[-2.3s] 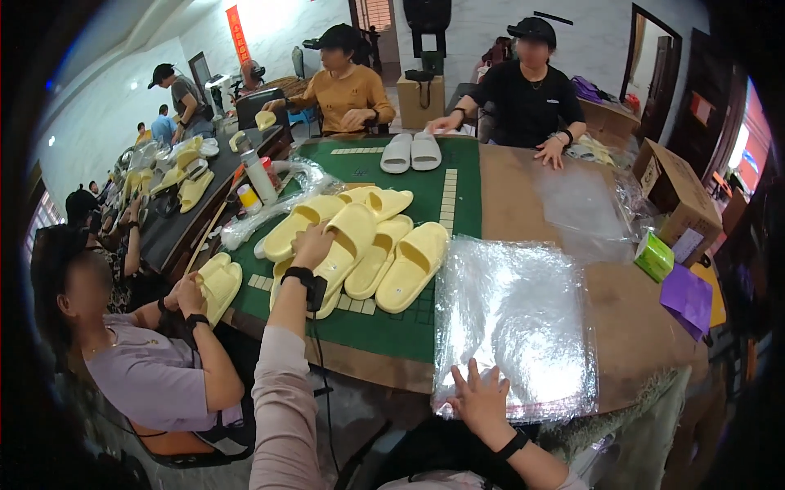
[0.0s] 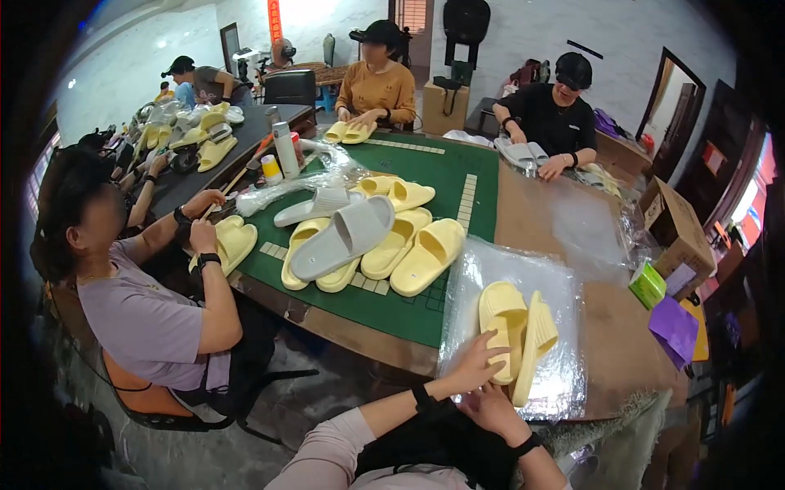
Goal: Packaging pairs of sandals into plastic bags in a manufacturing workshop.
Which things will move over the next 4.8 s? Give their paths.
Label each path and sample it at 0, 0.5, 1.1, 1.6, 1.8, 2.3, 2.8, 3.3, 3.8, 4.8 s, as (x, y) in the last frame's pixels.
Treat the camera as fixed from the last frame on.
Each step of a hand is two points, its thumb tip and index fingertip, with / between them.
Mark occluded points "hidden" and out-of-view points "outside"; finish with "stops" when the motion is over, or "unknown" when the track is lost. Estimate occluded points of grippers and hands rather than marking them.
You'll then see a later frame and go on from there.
left hand: (501, 367)/(510, 349) (490, 369)/(496, 350) (495, 396)/(507, 374) (476, 385)/(480, 375) (521, 430)/(535, 409) (519, 456)/(543, 438) (498, 374)/(503, 364) (492, 379)/(503, 366) (476, 368)/(480, 360) (480, 358)/(482, 352)
right hand: (460, 405)/(465, 386) (505, 368)/(492, 362) (524, 365)/(513, 356) (499, 369)/(506, 355) (496, 372)/(506, 354) (487, 378)/(495, 352) (542, 366)/(552, 343) (537, 357)/(539, 342) (527, 353)/(532, 347) (432, 419)/(423, 416)

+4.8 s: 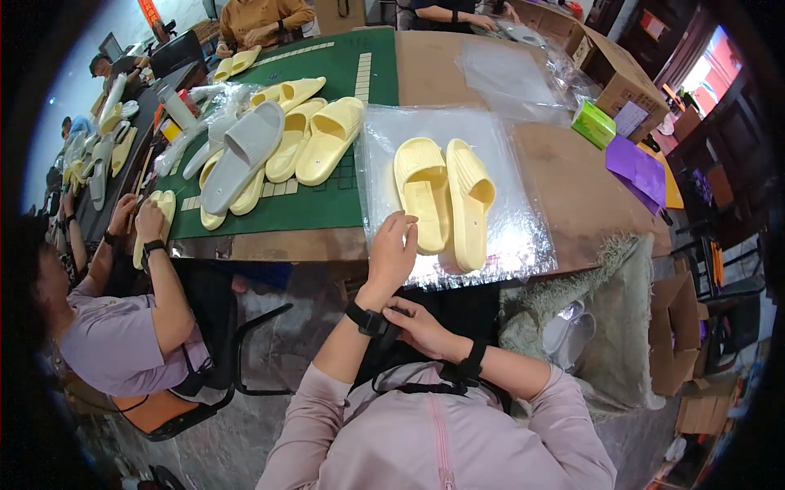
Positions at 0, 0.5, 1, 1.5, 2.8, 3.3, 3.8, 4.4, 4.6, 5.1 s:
pair of yellow sandals: (444, 200) (444, 200) (444, 200) (447, 195) (469, 205) (470, 205) (461, 219) (466, 220) (463, 205) (459, 219)
left hand: (412, 227)/(413, 221) (422, 238)/(416, 232) (418, 244)/(414, 230) (415, 278)/(415, 254) (428, 297)/(424, 263) (433, 293)/(431, 264) (430, 302)/(427, 274) (426, 305)/(427, 282) (423, 289)/(422, 266) (481, 318)/(506, 299)
right hand: (384, 310)/(376, 310) (388, 312)/(372, 300) (416, 322)/(404, 304) (448, 207)/(451, 188) (443, 218)/(452, 196) (449, 216)/(458, 206) (437, 240)/(447, 223) (450, 243)/(453, 221) (467, 221)/(473, 215) (477, 242)/(481, 234)

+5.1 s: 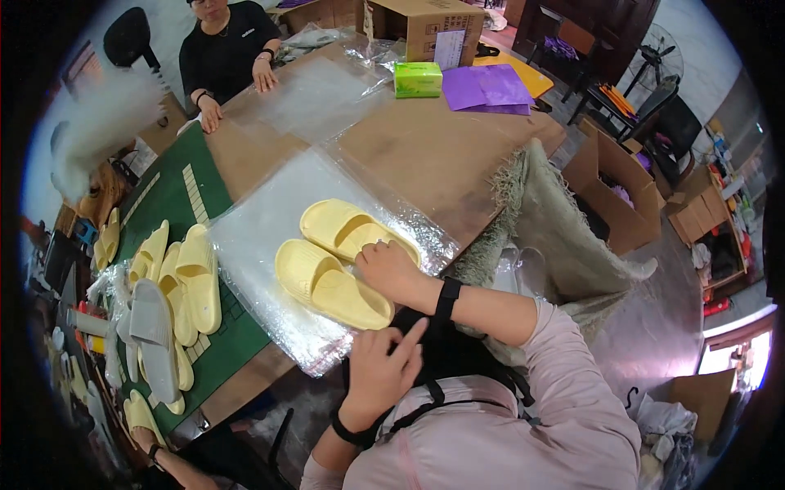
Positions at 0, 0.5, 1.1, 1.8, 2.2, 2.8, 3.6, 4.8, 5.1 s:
pair of yellow sandals: (342, 263) (339, 263) (343, 256) (337, 257) (333, 255) (328, 266) (337, 261) (371, 278) (396, 306)
clear plastic bag: (325, 251) (325, 251) (325, 251) (325, 251) (325, 251) (325, 251) (325, 251) (325, 251) (310, 241)
left hand: (414, 347)/(421, 321) (429, 326)/(441, 292) (432, 317)/(441, 279) (424, 320)/(430, 282) (386, 321)/(382, 292) (351, 344)/(336, 326) (368, 345)/(346, 323) (369, 339)/(354, 322) (357, 327)/(349, 317)
right hand: (372, 271)/(370, 262) (360, 266)/(360, 257) (366, 258)/(363, 247) (356, 257)/(354, 245) (361, 258)/(363, 246) (344, 243)/(333, 250) (343, 280)/(332, 267) (406, 286)/(383, 278) (439, 317)/(413, 305)

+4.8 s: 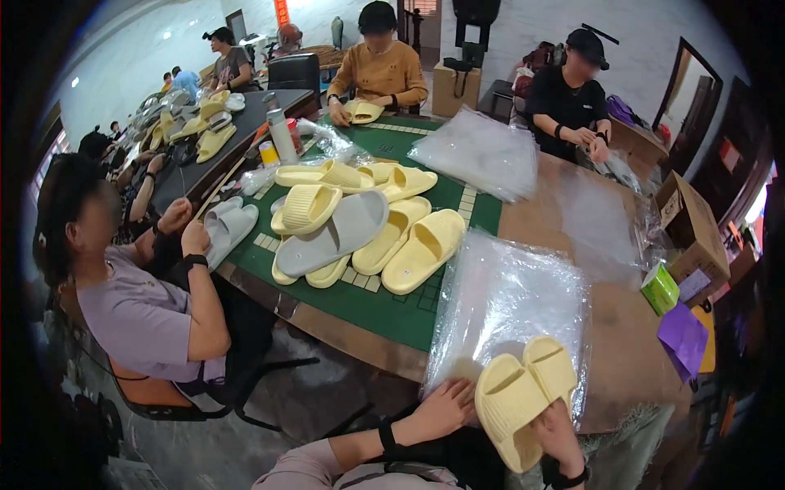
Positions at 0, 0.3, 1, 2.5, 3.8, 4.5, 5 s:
pair of yellow sandals: (526, 394) (519, 426) (486, 448) (526, 366) (512, 350) stops
left hand: (466, 419)/(474, 400) (473, 405)/(476, 394) (463, 397)/(476, 377) (481, 393)/(499, 380) (462, 391)/(475, 369) stops
right hand: (533, 421)/(529, 401) (527, 457)/(525, 436) (495, 481)/(489, 457) (500, 380)/(513, 372) (488, 374)/(503, 350) (490, 380)/(501, 359) (484, 391)/(499, 367)

